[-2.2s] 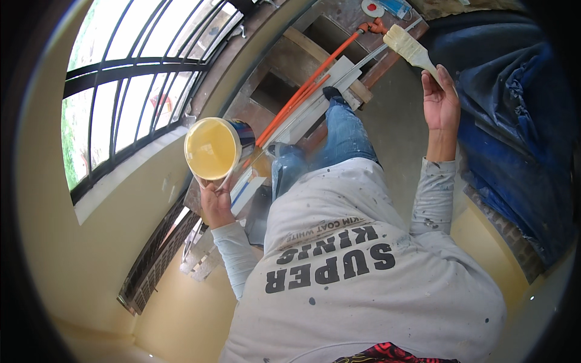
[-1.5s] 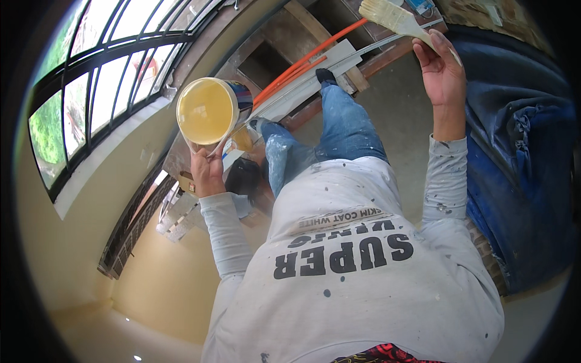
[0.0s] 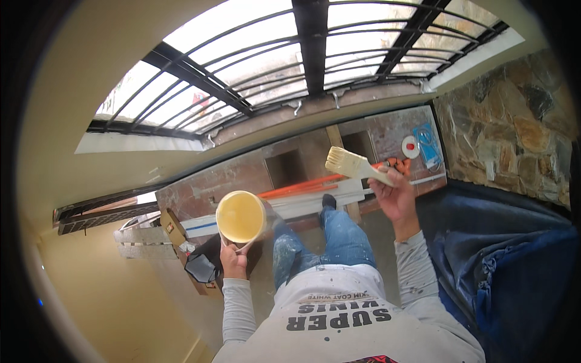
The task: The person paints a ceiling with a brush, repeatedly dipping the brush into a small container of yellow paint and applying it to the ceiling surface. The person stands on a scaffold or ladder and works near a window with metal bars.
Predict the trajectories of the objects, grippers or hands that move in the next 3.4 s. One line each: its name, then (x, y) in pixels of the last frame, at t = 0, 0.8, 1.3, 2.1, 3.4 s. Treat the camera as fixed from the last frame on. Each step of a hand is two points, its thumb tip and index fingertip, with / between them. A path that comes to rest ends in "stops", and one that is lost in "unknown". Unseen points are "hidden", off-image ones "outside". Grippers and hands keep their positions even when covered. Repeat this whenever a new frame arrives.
small bucket of yellow paint: (242, 217) (254, 209) (267, 166) (261, 87) (253, 88)
paintbrush with pale handle: (358, 167) (372, 145) (386, 153) (431, 189) (453, 201)
left hand: (238, 247)/(225, 225) (235, 222)/(230, 205) (247, 164)/(255, 151) (221, 55)/(239, 44) (216, 46)/(233, 37)
right hand: (393, 174)/(384, 167) (398, 162)/(384, 135) (394, 186)/(385, 158) (419, 214)/(421, 195) (438, 222)/(443, 207)

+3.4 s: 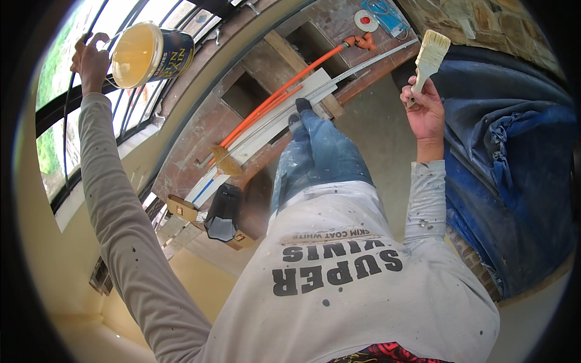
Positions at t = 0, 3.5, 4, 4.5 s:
small bucket of yellow paint: (151, 55) hidden hidden (173, 58)
paintbrush with pale handle: (428, 63) (411, 19) outside outside
right hand: (417, 93)/(417, 73) (425, 54)/(414, 37) (408, 31)/(392, 12) (387, 13)/outside

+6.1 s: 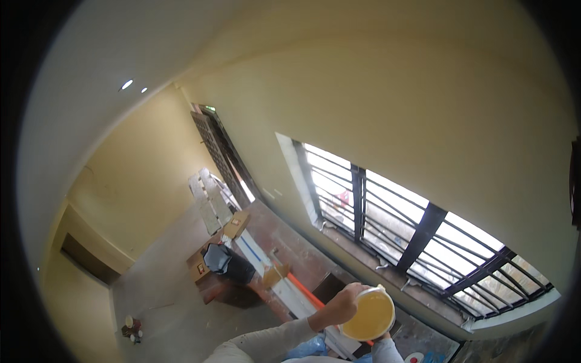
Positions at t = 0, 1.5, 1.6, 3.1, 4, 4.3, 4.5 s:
small bucket of yellow paint: (368, 314) (376, 292) (376, 292) (369, 287) (356, 286) (346, 287) (339, 289)
paintbrush with pale handle: hidden (403, 287) (398, 289) (411, 304) (460, 0) outside outside
left hand: (360, 299)/(368, 286) (350, 304)/(358, 281) (349, 306)/(358, 281) (350, 292)/(354, 275) (333, 301)/(338, 276) (327, 300)/(329, 278) (321, 301)/(323, 283)
right hand: (364, 304)/(360, 301) (424, 296)/(425, 291) (417, 294)/(418, 291) (431, 307)/(431, 302) (485, 19)/(483, 17) (461, 3)/(464, 2) (471, 10)/(477, 0)

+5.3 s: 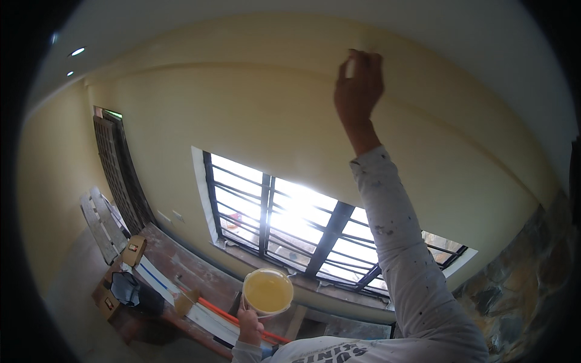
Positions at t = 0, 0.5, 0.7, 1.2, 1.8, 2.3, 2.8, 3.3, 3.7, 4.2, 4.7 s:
paintbrush with pale handle: (358, 51) (323, 42) (343, 46) (331, 41) (303, 32) (323, 34) (378, 54) (348, 47) (307, 41) (302, 33) (316, 32)
right hand: (346, 63)/(351, 53) (316, 60)/(317, 51) (333, 59)/(335, 51) (322, 53)/(323, 47) (293, 48)/(295, 42) (314, 47)/(318, 43) (373, 64)/(376, 58) (340, 59)/(341, 51) (299, 54)/(301, 47) (295, 47)/(299, 44) (306, 46)/(312, 42)

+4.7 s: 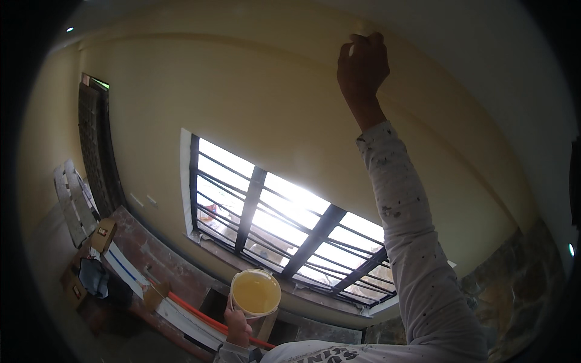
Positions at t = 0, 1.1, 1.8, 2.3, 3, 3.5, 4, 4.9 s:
small bucket of yellow paint: (255, 293) (259, 292) (262, 293) (262, 294) (267, 292) (269, 292) stops
paintbrush with pale handle: (361, 34) (425, 74) (372, 46) (398, 56) (432, 80) (432, 84) (396, 60) (429, 76)
left hand: (241, 309)/(232, 291) (243, 303)/(238, 287) (246, 307)/(239, 289) (247, 309)/(240, 289) (251, 306)/(246, 284) (253, 307)/(250, 285) stops
right hand: (347, 44)/(354, 41) (418, 82)/(422, 77) (362, 58)/(365, 52) (389, 66)/(392, 60) (426, 89)/(429, 85) (429, 98)/(431, 91) (387, 72)/(389, 66) (421, 85)/(424, 81)

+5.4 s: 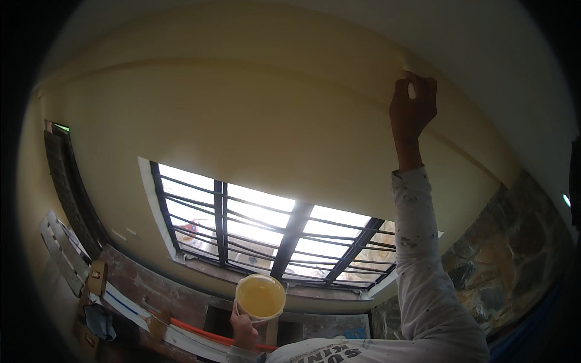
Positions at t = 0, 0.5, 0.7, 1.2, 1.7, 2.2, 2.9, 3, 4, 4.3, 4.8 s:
small bucket of yellow paint: (261, 298) (263, 298) (262, 298) (260, 300) (263, 298) (264, 296) (267, 296) (268, 296) (264, 297) (260, 298) (276, 289)
paintbrush with pale handle: (407, 70) (366, 57) (314, 42) (337, 39) (356, 47) (377, 57) (427, 89) (435, 92) (302, 33) (384, 69) (411, 174)
left hand: (248, 314)/(238, 294) (250, 312)/(242, 294) (250, 314)/(241, 295) (247, 316)/(238, 298) (250, 313)/(242, 295) (250, 310)/(243, 293) (253, 311)/(246, 293) (255, 311)/(249, 292) (252, 314)/(247, 292) (248, 316)/(242, 293) (262, 304)/(260, 284)
right hand: (404, 80)/(405, 74) (362, 70)/(362, 62) (310, 58)/(309, 50) (327, 54)/(331, 48) (349, 59)/(349, 52) (371, 68)/(372, 63) (424, 96)/(426, 91) (426, 98)/(430, 94) (284, 48)/(286, 40) (384, 80)/(389, 74) (419, 188)/(417, 179)

